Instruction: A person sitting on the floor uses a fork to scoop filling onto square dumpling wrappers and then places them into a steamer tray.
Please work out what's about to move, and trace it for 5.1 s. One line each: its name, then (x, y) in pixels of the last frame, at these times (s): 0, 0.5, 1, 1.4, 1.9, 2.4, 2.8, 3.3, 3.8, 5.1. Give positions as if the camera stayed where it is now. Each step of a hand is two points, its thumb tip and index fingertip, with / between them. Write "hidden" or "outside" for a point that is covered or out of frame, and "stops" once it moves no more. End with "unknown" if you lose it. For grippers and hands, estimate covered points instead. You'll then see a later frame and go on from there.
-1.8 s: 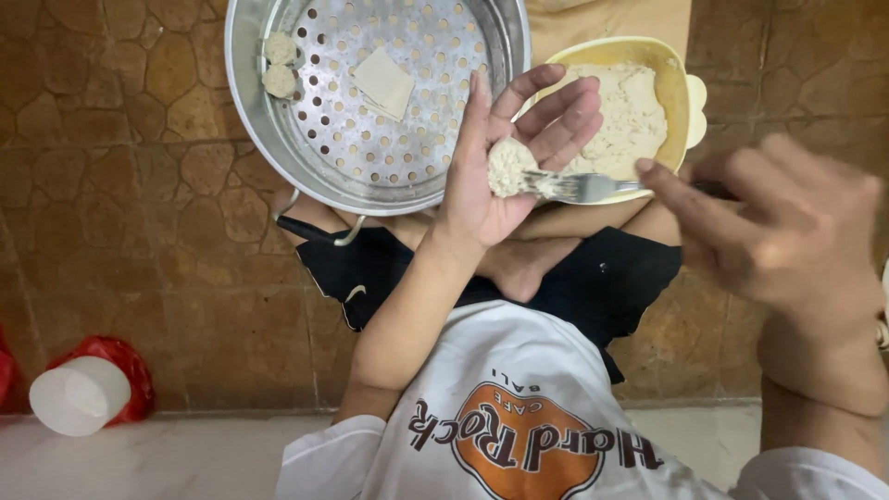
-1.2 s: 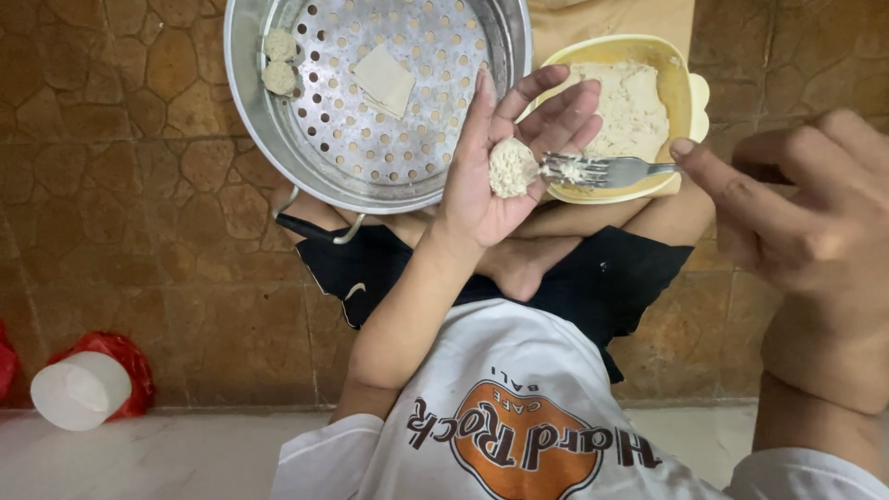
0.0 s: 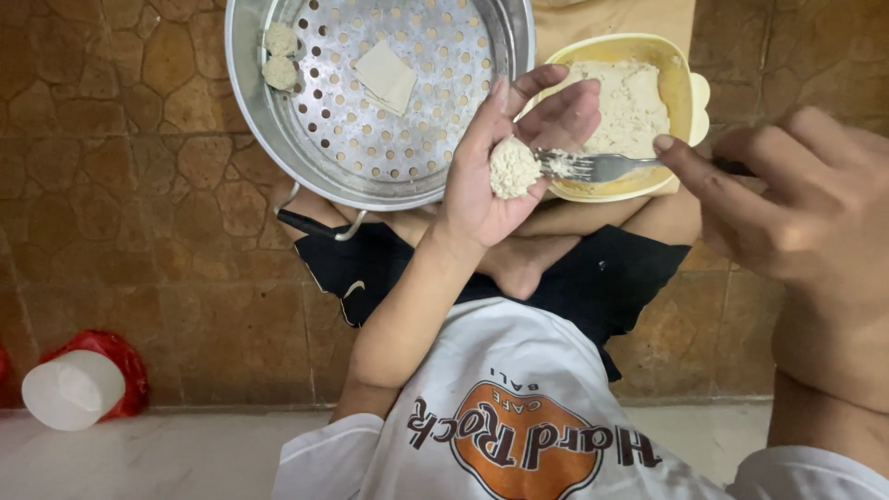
metal fork: (617, 167) (624, 177) (597, 192) (592, 186) (570, 183) (593, 185) (583, 189) (586, 184) (614, 180) (602, 176)
round filled dumpling: (514, 168) (511, 165) (505, 162) (508, 166) (509, 165) (498, 170) (500, 153) stops
left hand: (496, 86)/(557, 73) (493, 85)/(551, 73) (474, 100)/(511, 69) (479, 102)/(516, 75) (493, 103)/(520, 72) (444, 118)/(495, 46) (418, 111)/(480, 44) (488, 86)/(518, 41) (496, 101)/(500, 46) (437, 100)/(487, 43)
right hand: (718, 149)/(665, 136) (723, 162)/(674, 151) (687, 169)/(650, 168) (688, 166)/(643, 166) (664, 174)/(611, 163) (681, 160)/(639, 162) (658, 179)/(625, 168) (680, 160)/(626, 160) (687, 165)/(659, 166) (678, 171)/(644, 162)

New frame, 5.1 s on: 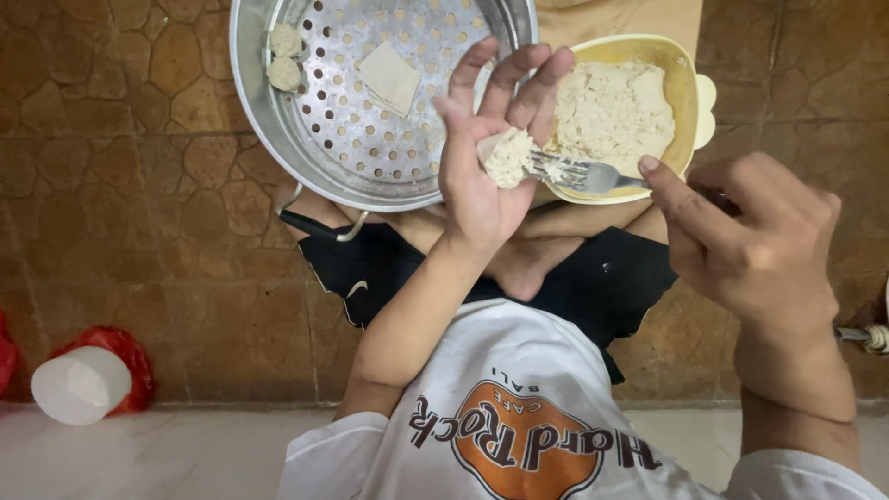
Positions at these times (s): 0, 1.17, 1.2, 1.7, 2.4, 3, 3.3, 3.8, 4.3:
metal fork: (606, 178) (598, 168) (604, 169) (575, 191) (593, 177) (597, 176) (585, 174) (607, 166) (604, 152)
left hand: (440, 100)/(492, 44) (500, 98)/(519, 44) (505, 102)/(517, 46) (499, 98)/(507, 52) (509, 114)/(508, 52) (510, 113)/(511, 57) (517, 114)/(518, 58) (486, 96)/(506, 51) (491, 94)/(521, 50)
right hand: (683, 173)/(649, 164) (678, 157)/(646, 152) (679, 158)/(651, 153) (659, 179)/(619, 170) (678, 171)/(638, 164) (677, 163)/(644, 158) (672, 164)/(636, 155) (677, 157)/(655, 155) (684, 146)/(645, 133)

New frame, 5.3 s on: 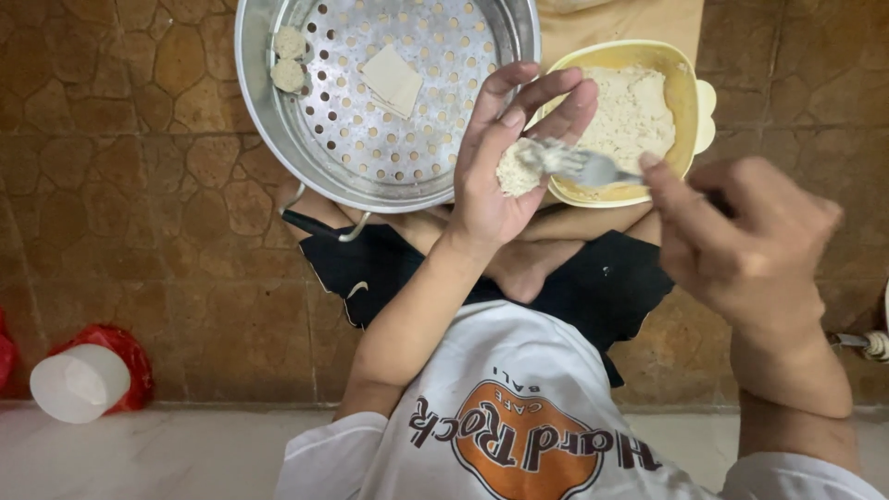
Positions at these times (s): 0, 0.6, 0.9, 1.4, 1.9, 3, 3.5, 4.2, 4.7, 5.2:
metal fork: (603, 171) (669, 131) (643, 138) (618, 127) (645, 141) stops
round filled dumpling: (518, 168) (494, 156) (468, 147) (447, 151) (382, 142) (292, 6) stops
left hand: (523, 119)/(535, 69) (462, 94)/(499, 57) (441, 85)/(478, 46) (407, 97)/(457, 54) (359, 106)/(397, 57) (376, 114)/(367, 101) (373, 114)/(367, 101) (370, 114)/(359, 98) (382, 121)/(366, 106) (369, 112)/(377, 115)
right hand: (679, 171)/(649, 161) (716, 171)/(708, 130) (681, 154)/(673, 131) (612, 138)/(622, 102) (428, 164)/(394, 116) (329, 16)/(334, 3) (337, 17)/(342, 7) (414, 60)/(377, 37) (424, 71)/(405, 48) (422, 68)/(404, 46)

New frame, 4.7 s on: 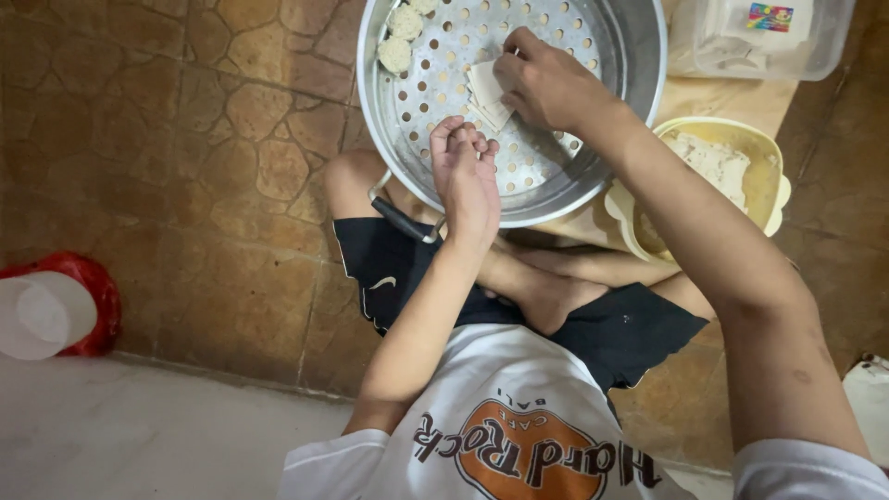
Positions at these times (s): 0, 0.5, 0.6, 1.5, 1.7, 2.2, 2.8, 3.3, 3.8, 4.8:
metal fork: (808, 259) (808, 259) (808, 259) (808, 259) (808, 259) outside outside (837, 228) (834, 227) (829, 233)
square dumpling wrapper: (490, 86) (488, 79) (488, 78) (606, 197) (602, 182) (599, 187) (615, 198) stops
left hand: (471, 140)/(459, 120) (460, 127)/(468, 132) (458, 128)/(469, 138) (588, 142)/(633, 114) (587, 129)/(629, 101) (584, 137)/(622, 108) (597, 148)/(646, 125) stops
right hand: (513, 98)/(503, 71) (513, 94)/(502, 68) (514, 88)/(506, 69) (727, 260)/(749, 229) (758, 268)/(772, 244) (830, 226)/(845, 247) (806, 205)/(821, 220) (782, 206)/(791, 220) (774, 205)/(781, 216) (779, 212)/(789, 235)

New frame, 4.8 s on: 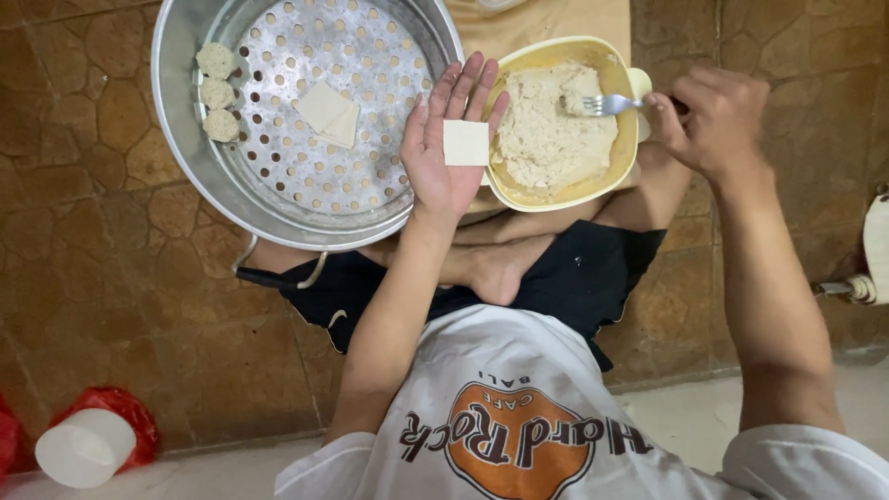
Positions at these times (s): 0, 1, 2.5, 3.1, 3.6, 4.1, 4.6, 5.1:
metal fork: (622, 103) (610, 92) (597, 122) (528, 144) (525, 146) (523, 162) (539, 160) (539, 163)
square dumpling wrapper: (465, 143) (468, 143) (466, 139) (481, 158) (475, 167) (468, 165) (487, 152) (486, 170)
left hand: (426, 105)/(458, 66) (430, 102)/(461, 61) (431, 95)/(460, 58) (471, 132)/(478, 57) (472, 142)/(464, 66) (467, 143)/(449, 72) (463, 150)/(483, 144) (468, 160)/(487, 167)
right hand: (653, 90)/(675, 108) (634, 88)/(653, 103) (630, 126)/(623, 123) (567, 148)/(544, 134) (562, 146)/(540, 130) (575, 143)/(562, 134) (603, 133)/(576, 128) (620, 147)/(577, 138)

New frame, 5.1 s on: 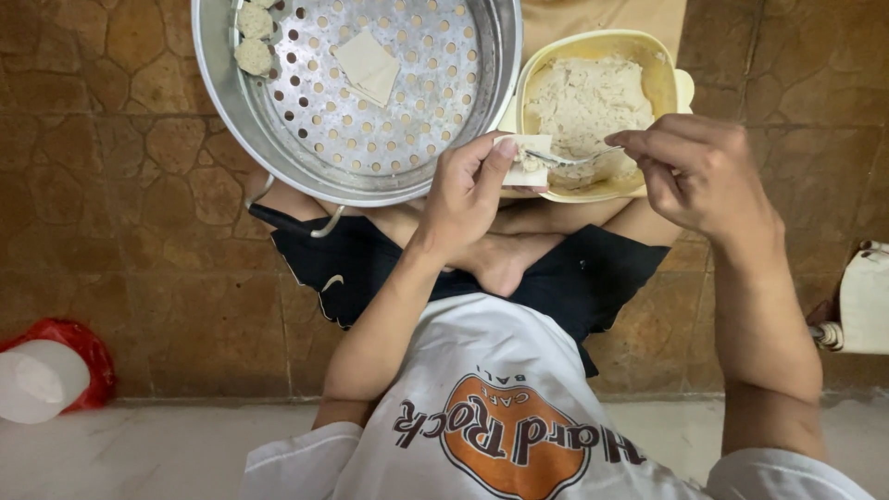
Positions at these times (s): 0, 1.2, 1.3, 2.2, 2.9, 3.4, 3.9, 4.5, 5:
metal fork: (575, 161) (596, 146) (598, 141) (610, 131) (605, 141) (597, 167) (599, 157) (607, 144) (604, 137)
square dumpling wrapper: (524, 160) (528, 157) (528, 152) (529, 134) (532, 138) (530, 142) (527, 141) (523, 140) (535, 164)
left hand: (509, 147)/(524, 157) (516, 150)/(537, 155) (513, 146)/(534, 158) (527, 149)/(550, 166) (512, 139)/(536, 145) (505, 140)/(528, 139) (512, 142)/(537, 146) (512, 145)/(532, 139) (519, 164)/(543, 159)
right hand: (657, 159)/(616, 142) (666, 138)/(633, 122) (671, 130)/(637, 119) (670, 119)/(673, 145) (655, 140)/(658, 142) (658, 148)/(650, 157) (663, 143)/(656, 148) (652, 154)/(645, 147) (652, 127)/(656, 123)

